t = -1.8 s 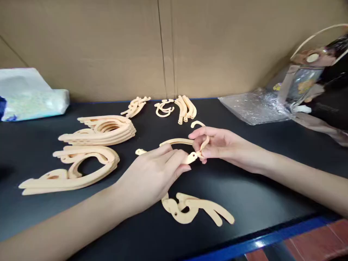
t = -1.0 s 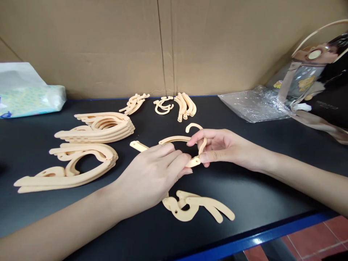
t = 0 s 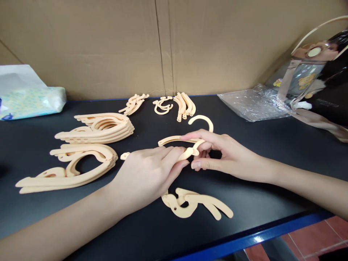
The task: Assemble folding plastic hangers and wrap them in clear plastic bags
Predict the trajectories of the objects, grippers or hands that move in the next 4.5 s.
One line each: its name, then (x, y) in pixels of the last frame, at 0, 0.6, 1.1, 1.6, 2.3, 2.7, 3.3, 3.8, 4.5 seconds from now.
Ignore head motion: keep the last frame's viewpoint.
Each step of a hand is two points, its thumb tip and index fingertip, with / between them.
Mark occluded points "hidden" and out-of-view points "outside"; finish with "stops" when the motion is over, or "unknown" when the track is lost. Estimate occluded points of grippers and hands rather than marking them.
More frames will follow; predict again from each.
beige plastic hanger hook: (210, 128) (195, 115) (194, 112) (194, 112) (192, 117) (186, 134) (186, 117) (192, 113) (191, 130)
beige curved hanger arm: (161, 157) (153, 154) (151, 154) (151, 154) (151, 154) (151, 156) (151, 152) (154, 155) (155, 153)
beige curved hanger arm: (178, 138) (178, 138) (178, 138) (191, 139) (194, 144) (195, 149) (196, 153) (196, 156) (198, 150)
beige notched hanger end piece: (203, 199) (195, 184) (190, 173) (199, 173) stops
beige notched hanger end piece: (190, 209) (173, 190) (185, 179) (189, 177) stops
left hand: (184, 160)/(178, 161) (176, 148)/(180, 133) (174, 148)/(178, 132) (176, 149)/(178, 133) (174, 148)/(176, 136) (176, 150)/(174, 146) (169, 144)/(169, 139) (171, 148)/(171, 139) (177, 145)/(181, 144)
right hand: (190, 167)/(176, 141) outside/(167, 226) (192, 185)/(176, 174) (198, 139)/(192, 136) (206, 125)/(206, 138) (195, 151)/(198, 154) (194, 159)/(211, 156) (195, 163)/(189, 161) (197, 154)/(189, 151)

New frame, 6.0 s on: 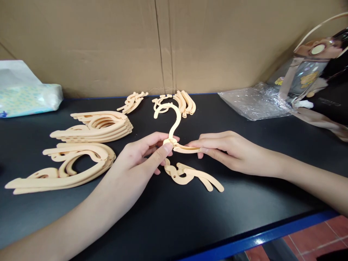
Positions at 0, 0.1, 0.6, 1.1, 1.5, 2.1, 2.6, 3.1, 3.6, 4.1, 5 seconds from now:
beige plastic hanger hook: (178, 115) (178, 116) (191, 123) (193, 126) (194, 127) (201, 130) (203, 132) (200, 128) (189, 120) (188, 86) (185, 120)
beige curved hanger arm: (158, 154) (158, 154) (155, 158) (156, 163) (154, 164) (155, 161) (155, 160) (153, 157) (151, 152) (162, 148) (181, 158)
beige curved hanger arm: (197, 150) (197, 150) (201, 154) (202, 154) (202, 154) (201, 152) (202, 153) (201, 154) (199, 151) (202, 136) (220, 129)
left hand: (172, 143)/(176, 156) (174, 143)/(176, 160) (183, 148)/(182, 165) (184, 151)/(186, 166) (186, 153)/(189, 161) (188, 159)/(192, 169) (189, 159)/(192, 170) (187, 155)/(188, 165) (183, 152)/(185, 154) (177, 146)/(179, 123) (173, 161)/(192, 148)
right hand: (203, 150)/(186, 153) (204, 150)/(186, 153) (197, 155)/(198, 159) (200, 159)/(196, 156) (199, 158)/(195, 155) (201, 155)/(197, 150) (201, 158)/(196, 153) (196, 157)/(200, 160) (195, 152)/(199, 155) (200, 135)/(205, 145) (205, 141)/(202, 140)

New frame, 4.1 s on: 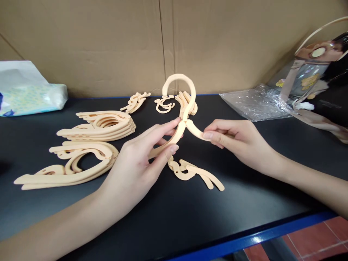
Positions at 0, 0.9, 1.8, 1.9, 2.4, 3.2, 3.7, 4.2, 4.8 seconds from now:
beige plastic hanger hook: (191, 87) (187, 120) (186, 131) (186, 132) (194, 134) stops
beige curved hanger arm: (166, 146) (183, 157) (182, 153) (182, 153) (181, 149) (183, 150) (184, 150) stops
beige curved hanger arm: (204, 136) (222, 129) (215, 139) (217, 139) (228, 135) stops
beige notched hanger end piece: (201, 171) (201, 171) (201, 171) (201, 171) (201, 171) (195, 171) (182, 201) (194, 170) (203, 171)
beige notched hanger end piece: (190, 173) (190, 173) (190, 173) (190, 173) (176, 158) (184, 167) (179, 166) stops
left hand: (180, 145)/(182, 123) (176, 160)/(194, 147) (172, 158)/(198, 149) (173, 159)/(198, 151) (194, 191)/(207, 181) (188, 174)/(196, 167) (195, 181)/(185, 180) (190, 179)/(197, 175) (198, 179)/(202, 180)
right hand: (202, 135)/(207, 145) (207, 141)/(204, 140) (209, 145)/(195, 139) (210, 147)/(192, 145) (201, 153)/(189, 150) (199, 156)/(190, 146) (199, 156)/(191, 147) (199, 156)/(190, 147) (199, 158)/(190, 150)

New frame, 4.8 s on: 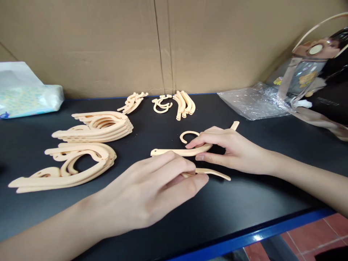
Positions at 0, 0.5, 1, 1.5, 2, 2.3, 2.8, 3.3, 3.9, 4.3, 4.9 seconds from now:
beige plastic hanger hook: (190, 132) (191, 132) (191, 132) (192, 132) (193, 131) (194, 130) (199, 122) (202, 118) (204, 111) (205, 108) (204, 114)
beige curved hanger arm: (181, 153) (181, 154) (182, 154) (184, 153) (184, 150) (185, 148) (188, 140) (189, 147) (187, 145) stops
beige notched hanger end piece: (200, 171) (195, 187) (182, 179) (164, 157) (161, 147) (159, 153) (157, 139) (156, 145) (158, 148) (159, 149) (157, 154)
left hand: (194, 179)/(199, 181) (190, 189)/(190, 191) (185, 167)/(179, 174) (174, 153)/(156, 165) (165, 144)/(160, 152) (172, 148)/(154, 161) (160, 139)/(155, 153) (172, 145)/(153, 154) (167, 149)/(152, 156) (167, 152)/(153, 157) (173, 150)/(152, 163)
right hand: (196, 158)/(188, 150) (196, 159)/(188, 153) (196, 159)/(188, 153) (196, 159)/(190, 155) (196, 154)/(191, 153) (195, 153)/(194, 153) (202, 145)/(203, 145) (204, 154)/(206, 152) (202, 149)/(201, 146) stops

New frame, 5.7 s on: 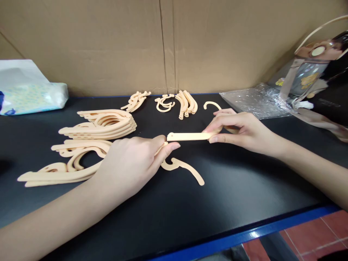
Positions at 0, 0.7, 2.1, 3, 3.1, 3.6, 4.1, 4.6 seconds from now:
beige curved hanger arm: (192, 136) (193, 145) stops
left hand: (174, 143)/(156, 158) (173, 150)/(157, 160) (179, 148)/(159, 164) (181, 149)/(158, 161) stops

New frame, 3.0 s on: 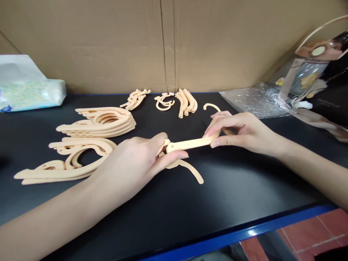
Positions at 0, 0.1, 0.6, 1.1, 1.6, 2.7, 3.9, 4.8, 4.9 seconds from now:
beige plastic hanger hook: (215, 107) (216, 106) (217, 106) (217, 107) (218, 104) (217, 107) (208, 121) (209, 116) (208, 116)
beige curved hanger arm: (192, 144) (193, 143) (193, 142) (193, 143) (194, 143) (193, 146) (198, 157) (195, 144) (193, 144)
beige curved hanger arm: (229, 131) (230, 131) (230, 131) (229, 132) (231, 131) (229, 132) (226, 140) (225, 135) (224, 135)
beige notched hanger end piece: (164, 146) (163, 152) (162, 147) (164, 148) (163, 146) (166, 151) hidden (171, 131) (170, 132)
left hand: (181, 147)/(157, 160) (178, 148)/(158, 160) (177, 148)/(158, 159) (178, 150)/(159, 159) (179, 149)/(158, 159) (178, 152)/(161, 161) (193, 175)/(173, 164) (153, 148)/(175, 144) (154, 148)/(175, 143)
right hand: (208, 148)/(208, 144) (209, 148)/(208, 144) (208, 146)/(207, 142) (207, 146)/(207, 144) (208, 146)/(207, 143) (208, 150)/(207, 145) (211, 158)/(208, 153) (206, 150)/(198, 132) (205, 149)/(198, 132)

